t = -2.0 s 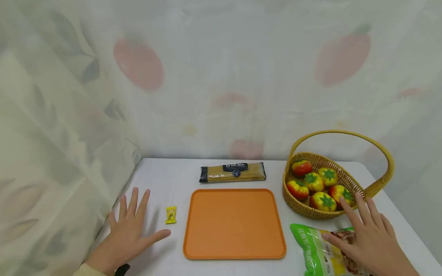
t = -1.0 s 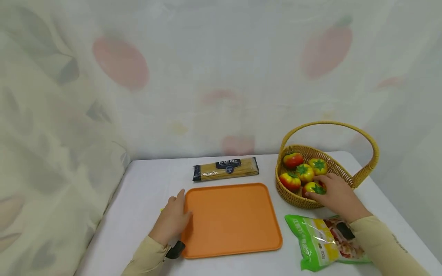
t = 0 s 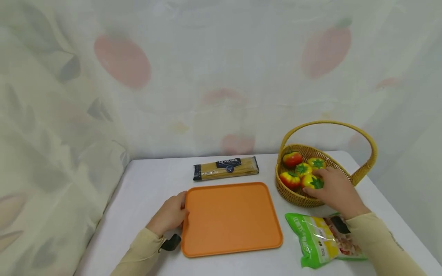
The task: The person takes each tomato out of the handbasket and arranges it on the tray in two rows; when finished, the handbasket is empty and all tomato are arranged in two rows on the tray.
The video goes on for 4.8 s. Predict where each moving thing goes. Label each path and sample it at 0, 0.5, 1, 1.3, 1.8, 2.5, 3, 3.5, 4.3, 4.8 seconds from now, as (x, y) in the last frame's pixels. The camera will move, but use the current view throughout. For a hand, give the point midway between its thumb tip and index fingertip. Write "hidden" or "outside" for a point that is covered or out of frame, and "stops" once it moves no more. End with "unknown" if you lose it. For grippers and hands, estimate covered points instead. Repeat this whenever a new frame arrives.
yellow-red tomato: (312, 183) (263, 178) (217, 191) (208, 195) (205, 199) stops
right hand: (304, 183) (256, 178) (208, 191) (200, 196) (197, 199) (195, 199) (202, 192) (279, 181) (320, 180) (320, 179)

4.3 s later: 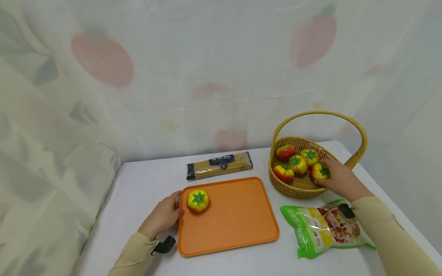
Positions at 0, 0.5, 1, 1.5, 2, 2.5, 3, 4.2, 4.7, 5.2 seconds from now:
yellow-red tomato: (320, 173) (319, 173) (312, 168) (271, 170) (237, 185) (229, 195) (228, 196) stops
right hand: (314, 171) (314, 171) (304, 167) (263, 170) (229, 186) (220, 194) (219, 197) (218, 196) (220, 193) (241, 182)

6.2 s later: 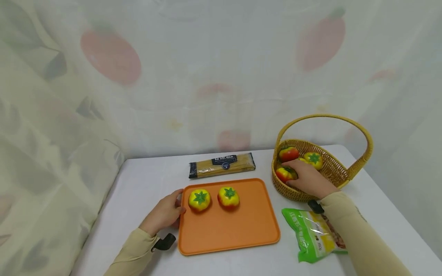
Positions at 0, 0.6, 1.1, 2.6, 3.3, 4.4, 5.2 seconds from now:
yellow-red tomato: (286, 174) (287, 174) (289, 168) (253, 194) stops
right hand: (280, 174) (280, 174) (282, 169) (246, 194) (245, 194) (247, 193) (298, 167)

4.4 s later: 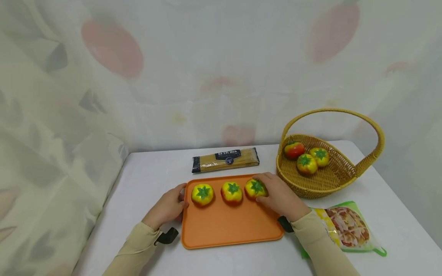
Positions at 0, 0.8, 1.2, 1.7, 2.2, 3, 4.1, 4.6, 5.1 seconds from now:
yellow-red tomato: (307, 165) (307, 165) (307, 164) (307, 165) (295, 170) (221, 204) (203, 226) stops
right hand: (250, 189) (303, 164) (301, 164) (301, 164) (291, 170) (215, 207) (195, 228) stops

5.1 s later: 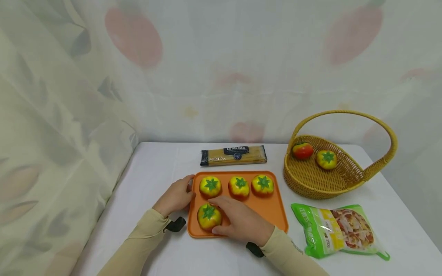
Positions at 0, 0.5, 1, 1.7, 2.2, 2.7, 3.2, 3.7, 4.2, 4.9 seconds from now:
yellow-red tomato: (326, 159) (326, 159) (326, 159) (326, 159) (326, 159) (328, 158) (328, 159) (326, 159) (327, 159) (297, 180)
right hand: (204, 217) (205, 216) (206, 216) (222, 204) (299, 164) (319, 156) (320, 154) (320, 157) (318, 158) (286, 178)

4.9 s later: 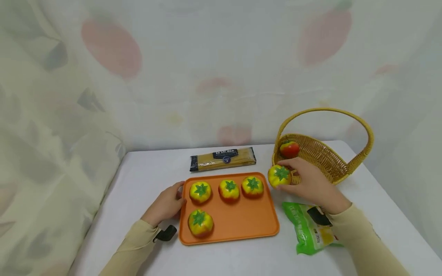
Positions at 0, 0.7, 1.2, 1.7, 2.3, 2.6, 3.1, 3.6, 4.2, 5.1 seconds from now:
yellow-red tomato: (280, 176) (238, 209) (234, 217) (233, 217) (232, 218) (232, 218) (231, 218) (229, 219) stops
right hand: (274, 176) (231, 211) (226, 219) (225, 219) (224, 219) (225, 219) (225, 218) (226, 216) (238, 201) (288, 145)

